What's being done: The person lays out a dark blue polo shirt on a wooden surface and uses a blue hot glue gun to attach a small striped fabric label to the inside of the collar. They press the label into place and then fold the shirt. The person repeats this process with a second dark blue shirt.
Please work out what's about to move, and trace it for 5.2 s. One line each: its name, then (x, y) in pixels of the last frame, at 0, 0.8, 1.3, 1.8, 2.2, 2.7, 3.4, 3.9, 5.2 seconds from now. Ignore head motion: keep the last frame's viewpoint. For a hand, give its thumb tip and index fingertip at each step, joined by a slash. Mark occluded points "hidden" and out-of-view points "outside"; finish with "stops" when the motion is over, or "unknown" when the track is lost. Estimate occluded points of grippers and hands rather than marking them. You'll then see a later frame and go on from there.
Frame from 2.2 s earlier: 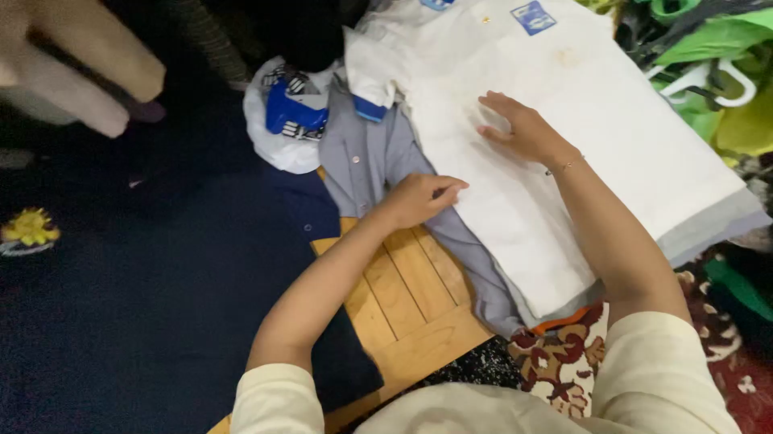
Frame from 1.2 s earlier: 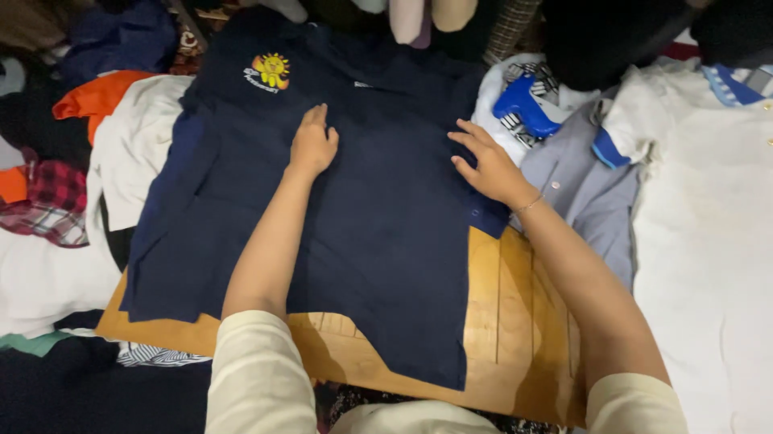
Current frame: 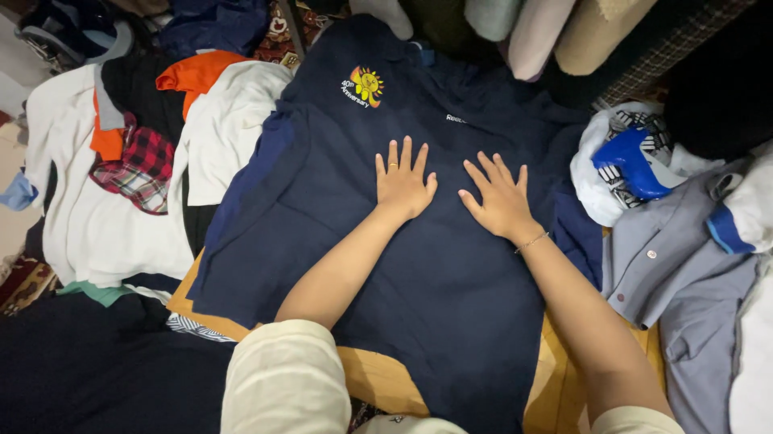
dark navy polo shirt with sun logo: (411, 229) (411, 200) (412, 181) (418, 178) (418, 176) (421, 180) (415, 186) (413, 200) (411, 202)
left hand: (434, 176)/(424, 147) (422, 116)/(417, 111) (408, 88)/(415, 49) (404, 96)/(409, 91) (425, 113)/(433, 124) (431, 132)/(444, 134) (403, 86)/(409, 74) (395, 79)/(386, 57) (344, 80)/(338, 42)
right hand: (460, 193)/(466, 165) (451, 131)/(465, 125) (478, 109)/(479, 109) (483, 110)/(484, 79) (485, 112)/(483, 75) (476, 130)/(476, 77) (442, 153)/(434, 138) (395, 177)/(390, 181) (438, 137)/(439, 120)

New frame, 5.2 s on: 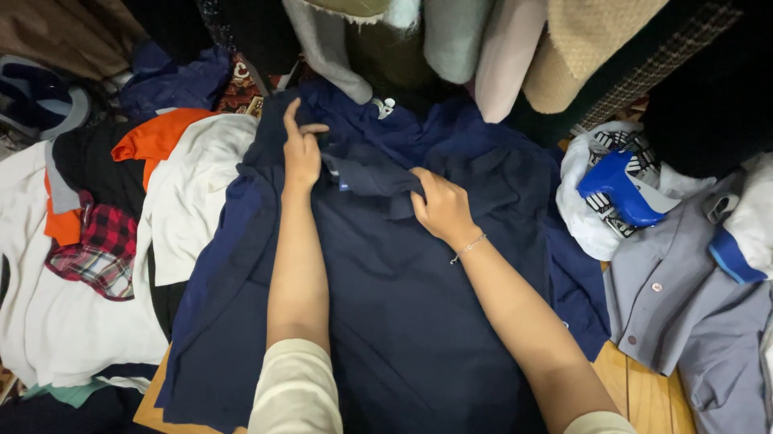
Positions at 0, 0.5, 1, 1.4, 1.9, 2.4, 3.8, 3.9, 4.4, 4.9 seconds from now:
dark navy polo shirt with sun logo: (393, 277) (394, 280) (394, 278) (393, 278) (388, 291) (392, 322) (548, 364) (553, 367) (550, 368) (557, 380)
left hand: (307, 139)/(294, 101) (315, 130)/(299, 138) (206, 127)/(202, 115) (274, 128)/(270, 132) (272, 141)/(275, 141) (284, 185)/(282, 185) (534, 265)/(551, 245) (533, 272)/(548, 254) (485, 247)/(493, 223) (547, 270)/(565, 240)
right hand: (414, 189)/(412, 171) (404, 212)/(396, 194) (410, 209)/(421, 191) (406, 224)/(415, 192) (437, 200)/(432, 190) (495, 260)/(486, 241) outside outside outside outside

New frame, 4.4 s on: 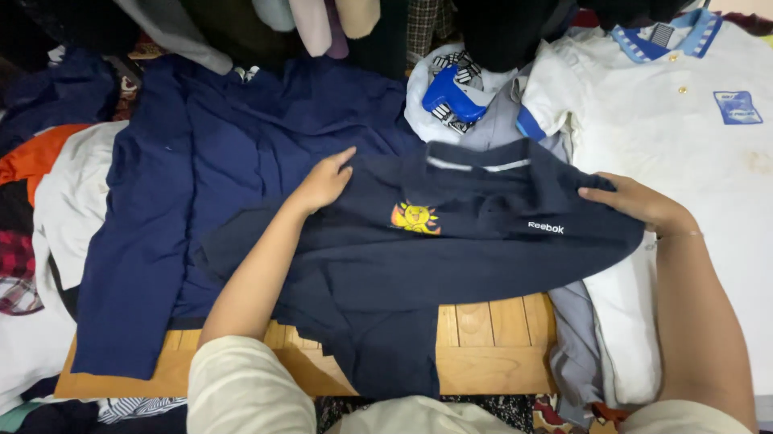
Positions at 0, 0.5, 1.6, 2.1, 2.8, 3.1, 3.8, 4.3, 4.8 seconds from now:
left hand: (349, 168)/(355, 148) (392, 168)/(397, 139) (472, 170)/(467, 173) (471, 183)/(471, 175) (473, 176)/(467, 184) (473, 175)/(469, 184) (439, 132)/(438, 128) (434, 128)/(437, 118) (437, 141)/(443, 128)
right hand: (579, 189)/(578, 196) (567, 180)/(578, 156) (481, 178)/(473, 161) (486, 169)/(483, 147) (485, 172)/(480, 151) (485, 170)/(479, 152) (472, 176)/(480, 181) (471, 180)/(476, 183) (463, 108)/(466, 92)

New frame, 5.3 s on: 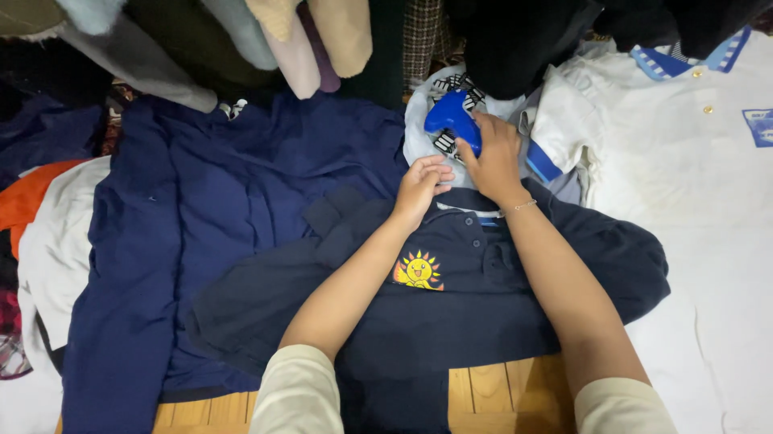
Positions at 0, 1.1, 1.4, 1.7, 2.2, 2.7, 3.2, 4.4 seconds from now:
blue tagging gun: (453, 119) (524, 160) (519, 163) (517, 163) (522, 160) stops
small black-and-white striped label: hidden hidden hidden (447, 116) (478, 131) (478, 133) (479, 132) (484, 141)
left hand: (438, 175)/(442, 159) (453, 132)/(457, 116) (457, 148)/(454, 122) (445, 129)/(440, 123) (469, 145)/(470, 127) (465, 146)/(468, 126) (465, 146)/(468, 126) (472, 151)/(478, 132)
right hand: (456, 142)/(473, 111) (509, 165)/(489, 158) (503, 168)/(487, 162) (499, 169)/(484, 165) (505, 162)/(488, 162) (507, 158)/(490, 158) stops

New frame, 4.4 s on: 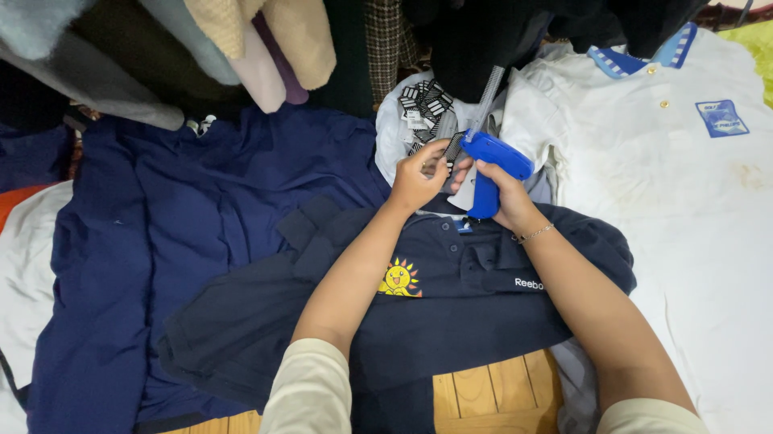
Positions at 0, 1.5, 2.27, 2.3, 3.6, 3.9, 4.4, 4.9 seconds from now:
blue tagging gun: (493, 165) (513, 165) (528, 219) (528, 218) (513, 232) stops
small black-and-white striped label: (453, 149) (467, 160) (497, 211) (497, 210) (482, 233) (481, 234) (482, 234) (480, 240)
left hand: (441, 161)/(446, 141) (451, 174)/(459, 168) (455, 225)/(459, 213) (457, 219)/(460, 212) (457, 221)/(455, 194) (458, 219)/(453, 191) (457, 221)/(451, 190) (460, 225)/(455, 190)
right hand: (478, 163)/(459, 165) (504, 156)/(477, 149) (516, 204)/(499, 208) (516, 204)/(499, 209) (493, 231)/(492, 225) (491, 233)/(492, 225) (490, 233)/(491, 225) (483, 236)/(486, 226)

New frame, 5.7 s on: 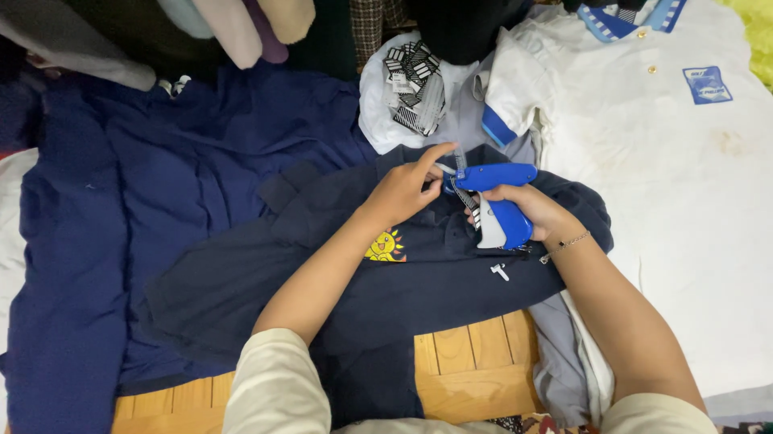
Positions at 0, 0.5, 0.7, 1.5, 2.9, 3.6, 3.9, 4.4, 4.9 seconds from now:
small black-and-white striped label: (469, 203) (469, 206) (470, 205) (467, 218) (453, 218) stops
left hand: (438, 183)/(454, 146) (442, 185)/(431, 147) (446, 182)/(431, 177) (447, 189)/(452, 187) (442, 185)/(446, 183) stops
right hand: (473, 199)/(471, 192) (475, 200)/(471, 195) (477, 200)/(473, 195) (473, 209)/(466, 212) (481, 211)/(464, 215) (468, 216)/(470, 228) (468, 218)/(476, 231) (471, 217)/(475, 229) (465, 210)/(462, 213)

